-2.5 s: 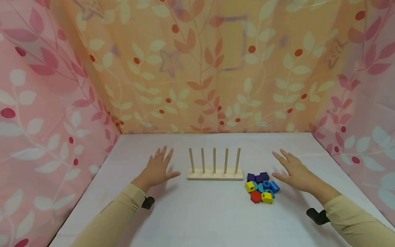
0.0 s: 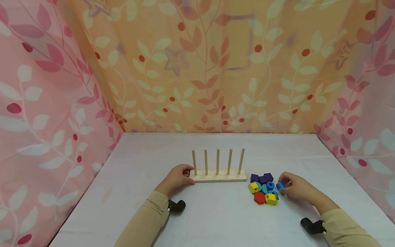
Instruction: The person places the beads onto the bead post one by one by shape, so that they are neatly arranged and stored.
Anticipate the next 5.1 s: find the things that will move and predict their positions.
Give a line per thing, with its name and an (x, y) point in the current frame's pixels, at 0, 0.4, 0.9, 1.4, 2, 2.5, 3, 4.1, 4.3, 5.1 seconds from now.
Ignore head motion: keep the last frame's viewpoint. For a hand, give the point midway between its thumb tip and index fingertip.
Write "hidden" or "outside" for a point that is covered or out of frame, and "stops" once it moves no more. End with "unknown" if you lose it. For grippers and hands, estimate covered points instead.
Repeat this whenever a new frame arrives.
blue cylindrical bead: (280, 186) (282, 184) (274, 165) (250, 145) (213, 144) (196, 147) (194, 148) (193, 157) (194, 160) (195, 170)
right hand: (279, 188) (280, 186) (271, 166) (248, 145) (211, 145) (193, 148) (192, 149) (193, 155) (194, 160) (195, 172)

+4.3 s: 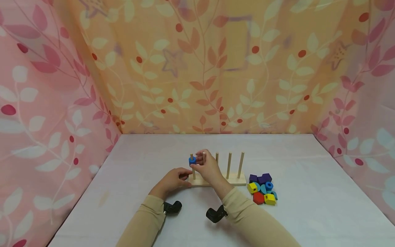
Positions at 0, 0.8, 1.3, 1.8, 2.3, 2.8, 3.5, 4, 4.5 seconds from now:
blue cylindrical bead: (193, 161) (194, 171) (194, 176) stops
right hand: (192, 160) (193, 173) (194, 172) (201, 169) (221, 171) (256, 172) (268, 187) (267, 189) (270, 180)

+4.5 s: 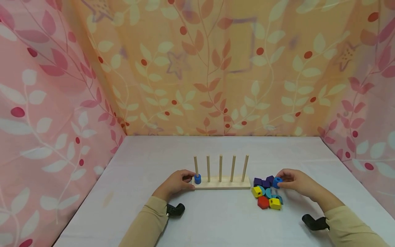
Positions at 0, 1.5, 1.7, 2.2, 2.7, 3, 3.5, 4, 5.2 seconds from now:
blue cylindrical bead: (278, 183) (238, 139) (230, 139) (212, 143) (197, 146) (195, 150) (194, 154) (195, 159) (197, 173)
right hand: (275, 183) (238, 138) (229, 138) (209, 143) (195, 146) (193, 148) (192, 154) (195, 155) (198, 173)

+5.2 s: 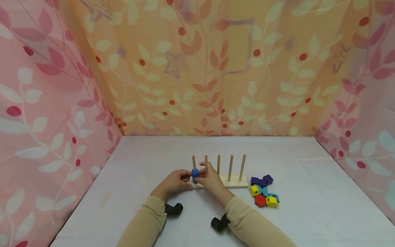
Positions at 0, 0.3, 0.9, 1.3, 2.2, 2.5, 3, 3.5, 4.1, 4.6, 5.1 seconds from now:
purple cube bead: (268, 180) (268, 180) (268, 180) (268, 180) (268, 180) (268, 179) (269, 177) (266, 164) (262, 147) (250, 139) (231, 140)
right hand: (196, 172) (197, 171) (212, 170) (232, 174) (266, 177) (265, 182) (268, 179) (264, 166) (261, 149) (248, 141) (230, 141)

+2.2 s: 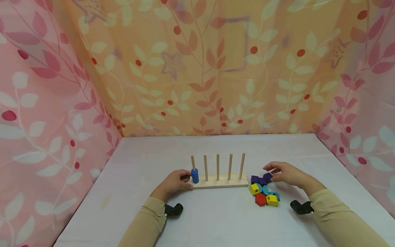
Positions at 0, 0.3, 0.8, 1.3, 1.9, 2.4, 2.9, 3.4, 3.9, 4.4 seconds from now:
purple cube bead: (268, 178) (268, 178) (269, 175) (265, 163) (261, 146) (248, 139) (229, 139) (210, 146) (203, 151) (204, 154)
right hand: (266, 176) (266, 181) (268, 178) (263, 164) (260, 148) (247, 140) (228, 140) (210, 147) (202, 152) (203, 154)

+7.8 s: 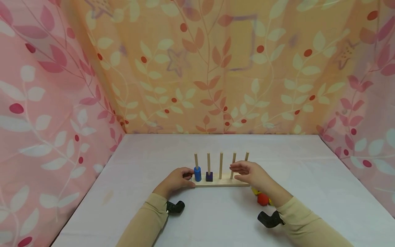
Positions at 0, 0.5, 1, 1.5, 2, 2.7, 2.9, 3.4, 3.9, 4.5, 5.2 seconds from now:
purple cube bead: (265, 181) (265, 181) (264, 181) (265, 180) (265, 180) (266, 169) (266, 160) (254, 146) (230, 146) (211, 149) (209, 151)
right hand: (231, 173) (257, 174) (263, 181) (262, 182) (264, 179) (265, 171) (265, 162) (254, 149) (230, 148) (211, 150) (208, 152)

